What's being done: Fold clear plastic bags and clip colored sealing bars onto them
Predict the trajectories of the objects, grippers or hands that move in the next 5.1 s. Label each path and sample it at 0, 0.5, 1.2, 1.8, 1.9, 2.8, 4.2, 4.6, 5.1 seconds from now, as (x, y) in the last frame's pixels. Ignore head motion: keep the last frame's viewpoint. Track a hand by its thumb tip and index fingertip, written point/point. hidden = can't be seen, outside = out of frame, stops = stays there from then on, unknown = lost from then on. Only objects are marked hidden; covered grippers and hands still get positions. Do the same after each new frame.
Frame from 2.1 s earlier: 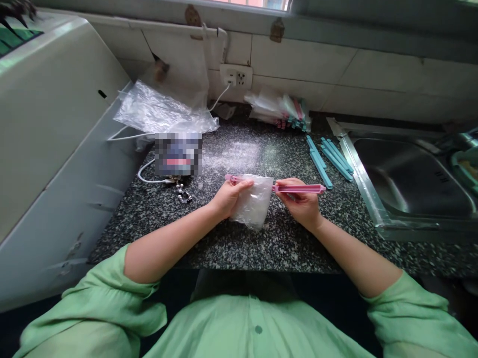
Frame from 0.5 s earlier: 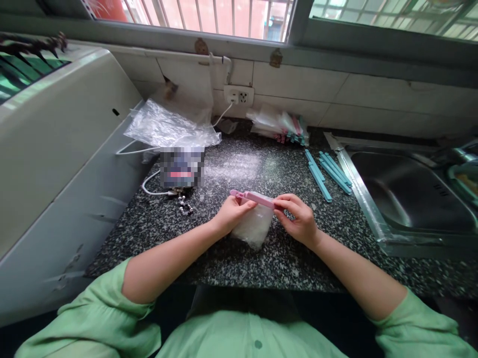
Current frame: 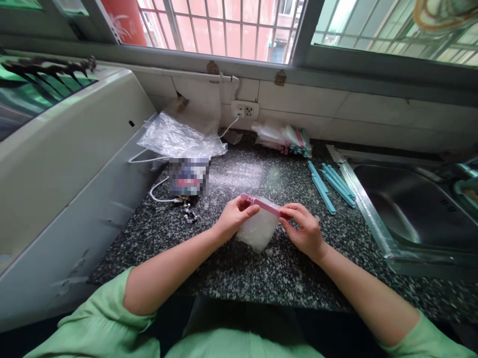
small folded clear plastic bag: (259, 227) (257, 227) (261, 229) (261, 230) (261, 230) (266, 228) (275, 144) (286, 129) (277, 131)
pink sealing bar: (264, 205) (263, 205) (267, 209) (268, 210) (268, 209) (269, 208) (289, 138) (299, 130) (295, 132)
left hand: (261, 205)/(256, 206) (257, 202)/(254, 207) (261, 203)/(256, 209) (261, 204)/(256, 212) (261, 204)/(257, 211) (270, 221)/(265, 218) (275, 154)/(266, 140) (282, 145)/(282, 129) (271, 146)/(271, 133)
right hand: (282, 216)/(277, 211) (281, 218)/(277, 211) (277, 218)/(279, 222) (278, 218)/(280, 223) (278, 218)/(280, 222) (281, 215)/(282, 219) (289, 153)/(290, 154) (295, 140)/(297, 144) (289, 141)/(289, 147)

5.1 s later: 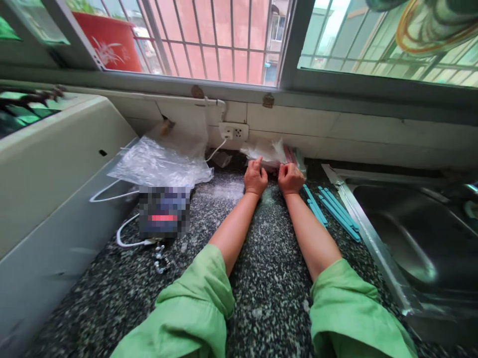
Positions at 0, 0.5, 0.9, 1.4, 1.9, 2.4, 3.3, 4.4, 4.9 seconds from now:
long clear zip bag: (161, 166) (161, 166) (160, 170) (177, 175) (249, 239) (248, 239) (249, 236) (254, 241) (254, 244)
left hand: (262, 170)/(262, 157) (205, 180)/(208, 174) (198, 228)/(198, 225) (178, 216)/(179, 201) (231, 273)/(230, 254) (236, 272)/(238, 272) (251, 268)/(251, 266) (247, 271)/(247, 272) (249, 274)/(246, 279)
right hand: (281, 164)/(282, 170) (223, 186)/(223, 186) (195, 182)/(194, 184) (214, 184)/(211, 187) (294, 258)/(291, 262) (293, 267)/(289, 266) (283, 261)/(284, 258) (274, 274)/(276, 273) (272, 275)/(273, 276)

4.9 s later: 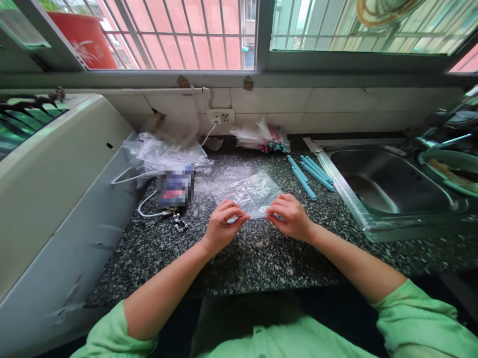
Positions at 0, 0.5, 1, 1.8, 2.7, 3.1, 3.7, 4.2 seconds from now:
long clear zip bag: (249, 194) (249, 197) (248, 198) (246, 200) (262, 195) (259, 201) (253, 196) (252, 197)
left hand: (248, 214)/(247, 218) (250, 218)/(250, 218) (249, 217)/(249, 220) (251, 217)/(248, 218) (216, 196)/(221, 187) (228, 201)/(234, 196) (222, 202)/(222, 206) (220, 204)/(215, 212)
right hand: (266, 214)/(267, 216) (266, 212)/(267, 217) (265, 217)/(266, 217) (260, 216)/(261, 220) (300, 191)/(293, 190) (298, 190)/(292, 190) (285, 202)/(283, 203) (286, 206)/(290, 211)

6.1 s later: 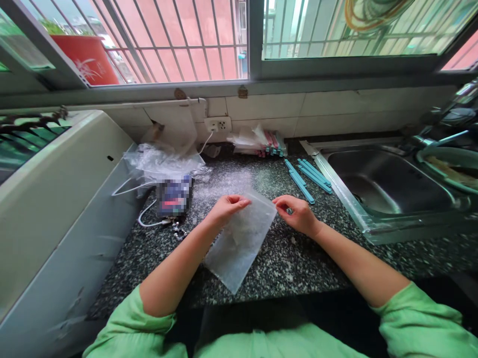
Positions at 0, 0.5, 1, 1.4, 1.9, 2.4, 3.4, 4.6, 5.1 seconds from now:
long clear zip bag: (241, 240) (247, 249) (254, 250) (257, 246) (251, 223) (246, 214) (245, 249) (242, 256) (242, 257)
blue sealing bar: (302, 186) (302, 186) (302, 186) (302, 186) (302, 186) (302, 186) (282, 186) (246, 211) (246, 213)
left hand: (252, 201)/(248, 207) (254, 202)/(248, 209) (255, 204)/(252, 210) (253, 202)/(251, 207) (239, 194)/(239, 194) (234, 189)/(234, 190) (242, 209)/(241, 215) (244, 216)/(241, 218) (245, 212)/(241, 218)
right hand: (277, 207)/(275, 209) (271, 209)/(276, 212) (272, 209)/(277, 212) (266, 213)/(271, 218) (264, 221)/(268, 227) (264, 223)/(270, 228) (291, 194)/(294, 196) (269, 217)/(269, 214) (268, 218)/(268, 214)

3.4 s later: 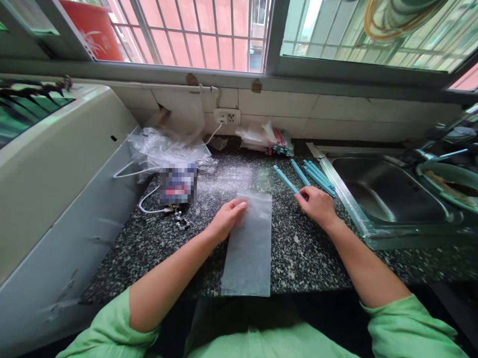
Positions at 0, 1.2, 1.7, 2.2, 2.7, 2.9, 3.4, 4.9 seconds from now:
blue sealing bar: (291, 185) (256, 206) (256, 208) (258, 207) (258, 207) (258, 207) (258, 207) (264, 203)
left hand: (250, 204)/(246, 210) (251, 211)/(246, 212) (253, 207)/(247, 213) (245, 198)/(247, 210) (241, 197)/(248, 213) (242, 198)/(247, 214) (241, 198)/(248, 213) (236, 193)/(246, 206)
right hand: (296, 194)/(299, 196) (275, 214)/(273, 211) (274, 215)/(273, 211) (275, 215)/(273, 212) (275, 214)/(274, 212) (275, 214)/(274, 212) (275, 213)/(274, 211) (281, 207)/(279, 204)

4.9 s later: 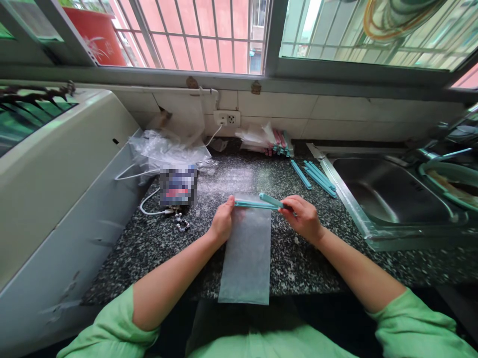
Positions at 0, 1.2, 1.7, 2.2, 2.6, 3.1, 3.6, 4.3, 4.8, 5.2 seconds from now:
long clear zip bag: (247, 250) (245, 243) (245, 243) (245, 243) (254, 240) (258, 243) (252, 243) stops
blue sealing bar: (264, 204) (284, 201) (285, 197) (283, 200) (292, 197) (289, 195) (283, 204) (272, 205) (254, 202) (250, 203)
left hand: (235, 194)/(246, 207) (227, 189)/(237, 201) (224, 189)/(235, 200) (227, 188)/(235, 202) (248, 203)/(247, 200) (252, 208)/(257, 202) (250, 206)/(251, 209) (247, 204)/(241, 210) (249, 206)/(244, 212) (250, 207)/(243, 217)
right hand: (281, 208)/(279, 205) (291, 205)/(291, 200) (297, 198)/(295, 194) (289, 202)/(289, 196) (289, 196)/(290, 195) (287, 191)/(290, 192) (279, 203)/(282, 204) (281, 211)/(280, 202) (279, 211)/(272, 205) (278, 212)/(267, 204)

